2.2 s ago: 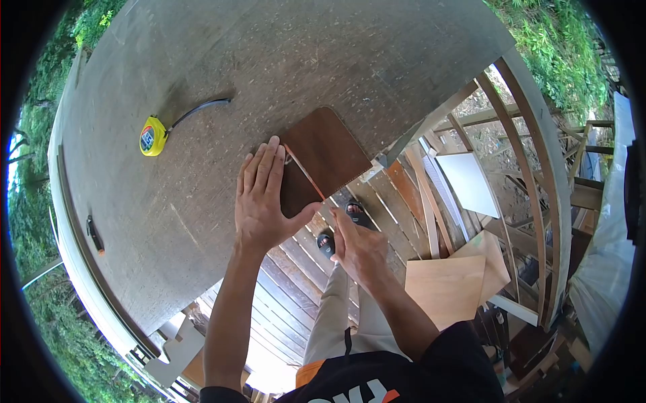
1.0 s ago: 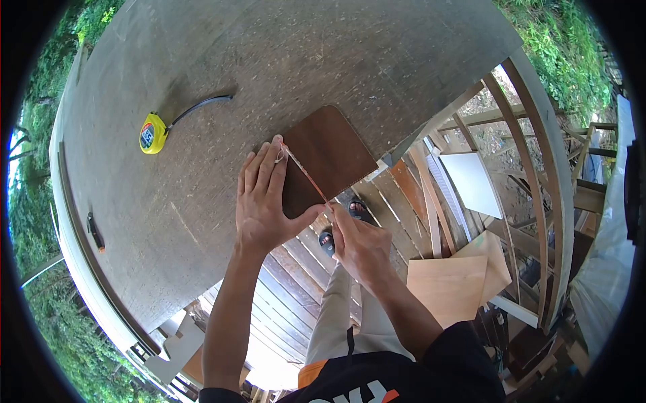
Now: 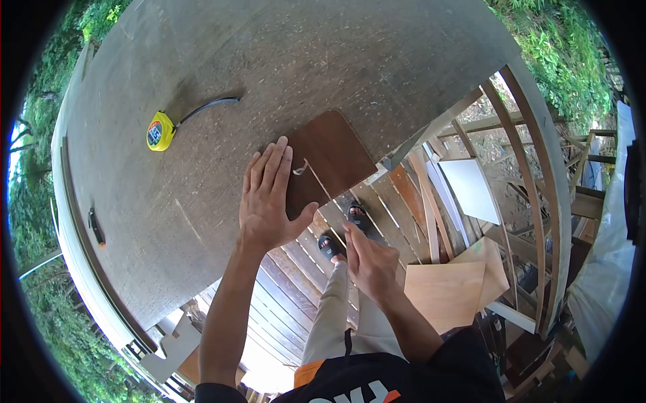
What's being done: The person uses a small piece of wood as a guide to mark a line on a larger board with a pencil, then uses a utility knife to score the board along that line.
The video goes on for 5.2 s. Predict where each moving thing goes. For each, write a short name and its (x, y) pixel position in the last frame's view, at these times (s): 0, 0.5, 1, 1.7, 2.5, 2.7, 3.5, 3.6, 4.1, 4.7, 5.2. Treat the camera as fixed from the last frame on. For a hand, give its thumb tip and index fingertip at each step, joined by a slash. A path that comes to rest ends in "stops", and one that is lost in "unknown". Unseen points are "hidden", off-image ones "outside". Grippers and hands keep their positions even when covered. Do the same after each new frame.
small orange hacksaw with string loop: (327, 195) (311, 183) (310, 181) (322, 199) (311, 179) (311, 180) (343, 220) (364, 227) (378, 161) (324, 174) (317, 180)
right hand: (348, 240)/(348, 224) (336, 225)/(333, 206) (336, 226)/(334, 205) (342, 243)/(343, 225) (333, 223)/(333, 205) (334, 222)/(333, 206) (361, 250)/(359, 238) (374, 260)/(374, 246) (370, 191)/(362, 190) (345, 219)/(340, 205) (340, 217)/(336, 202)

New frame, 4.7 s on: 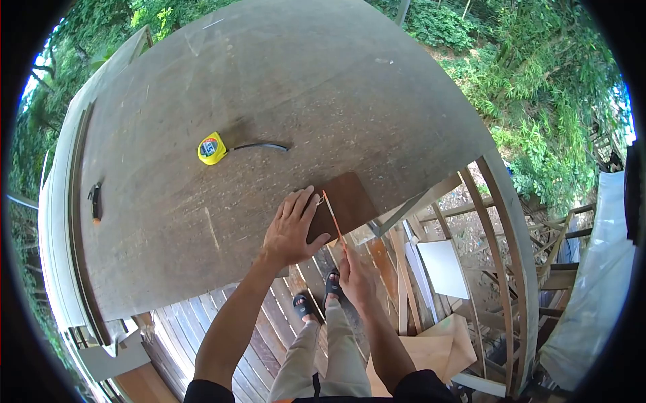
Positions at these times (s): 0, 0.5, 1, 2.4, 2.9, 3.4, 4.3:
small orange hacksaw with string loop: (335, 221) (330, 224) (329, 224) hidden (328, 222) (341, 255) (329, 223)

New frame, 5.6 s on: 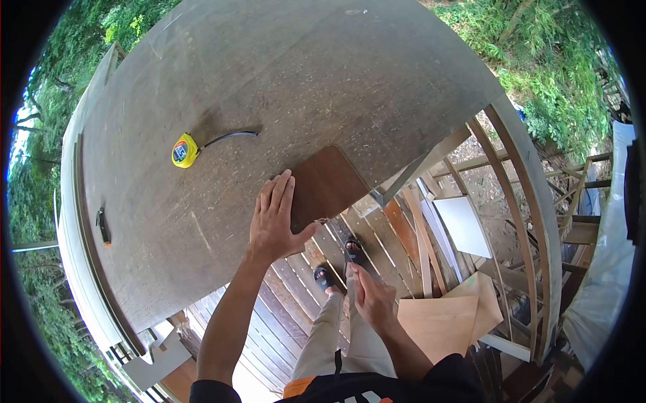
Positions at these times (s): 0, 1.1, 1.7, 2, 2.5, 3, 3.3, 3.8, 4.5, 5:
small orange hacksaw with string loop: (340, 246) (312, 208) (312, 210) (339, 245) (312, 211) (328, 233) (315, 224) (311, 210) stops
right hand: (354, 275)/(353, 265) (327, 241)/(328, 229) (329, 242)/(330, 230) (350, 272)/(350, 260) (328, 243)/(327, 232) (344, 264)/(343, 253) (332, 256)/(332, 244) (328, 245)/(328, 234) stops

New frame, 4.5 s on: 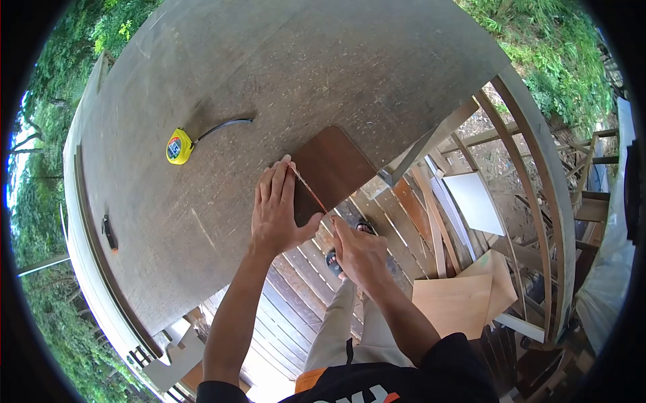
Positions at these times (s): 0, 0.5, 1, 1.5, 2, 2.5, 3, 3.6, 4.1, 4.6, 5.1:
small orange hacksaw with string loop: (315, 196) (314, 195) (319, 207) (313, 201) (313, 200) (313, 198) (342, 227) (316, 200) (318, 202) (316, 203) (313, 198)
right hand: (335, 232)/(334, 219) (334, 230)/(334, 217) (339, 231)/(341, 220) (335, 231)/(334, 216) (334, 233)/(332, 216) (337, 235)/(333, 213) (355, 260)/(354, 241) (340, 238)/(336, 216) (342, 241)/(338, 220) (340, 241)/(336, 219) (339, 238)/(334, 213)

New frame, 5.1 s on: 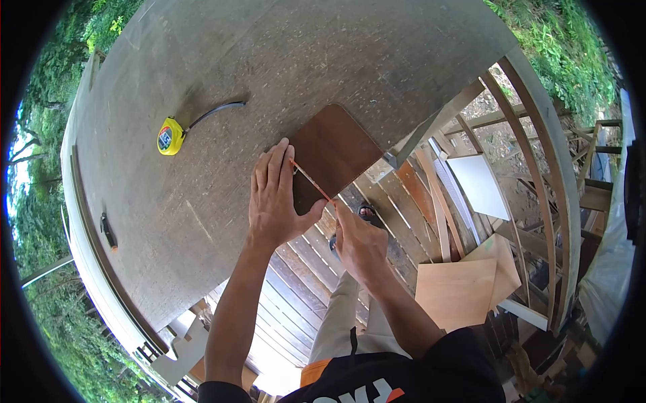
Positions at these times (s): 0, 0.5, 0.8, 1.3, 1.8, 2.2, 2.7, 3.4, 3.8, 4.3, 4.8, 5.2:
small orange hacksaw with string loop: (314, 183) (340, 210) (332, 204) (313, 188) (313, 186) (315, 188) (349, 200) (338, 197) (340, 194) (342, 196) (333, 195) (324, 197)
left hand: (317, 200)/(289, 146) (317, 201)/(289, 146) (314, 202)/(289, 147) (313, 200)/(288, 147) (314, 201)/(288, 146) (316, 201)/(287, 147) (308, 192)/(285, 145) (345, 141)/(357, 112) (335, 130)/(350, 108) (335, 131)/(347, 112) stops
right hand: (343, 226)/(337, 200) (354, 248)/(355, 225) (352, 238)/(351, 221) (339, 226)/(334, 205) (340, 225)/(334, 205) (341, 230)/(336, 207) (362, 235)/(361, 223) (353, 231)/(348, 216) (350, 225)/(349, 208) (347, 221)/(346, 206) (343, 218)/(340, 200) (342, 220)/(335, 200)

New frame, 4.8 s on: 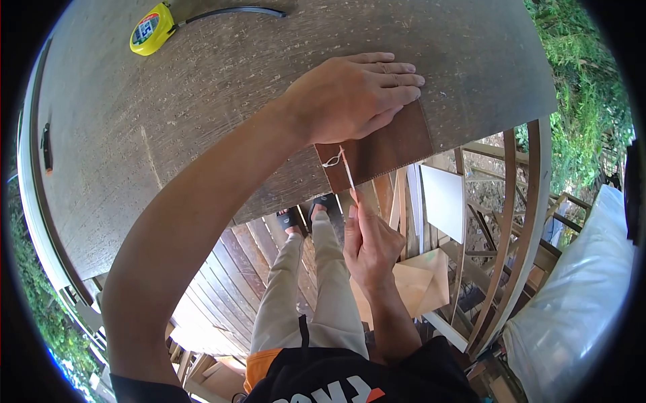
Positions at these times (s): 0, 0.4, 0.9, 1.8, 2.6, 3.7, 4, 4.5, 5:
small orange hacksaw with string loop: (350, 178) (339, 176) (337, 175) (336, 173) (337, 176) (336, 173) (335, 182) (335, 188) (334, 174)
right hand: (353, 209)/(359, 187) (349, 211)/(354, 187) (343, 214)/(354, 183) (347, 214)/(354, 188) (344, 210)/(351, 190) (341, 217)/(353, 186) (341, 219)/(350, 195) (341, 226)/(351, 201) (340, 216)/(349, 188)

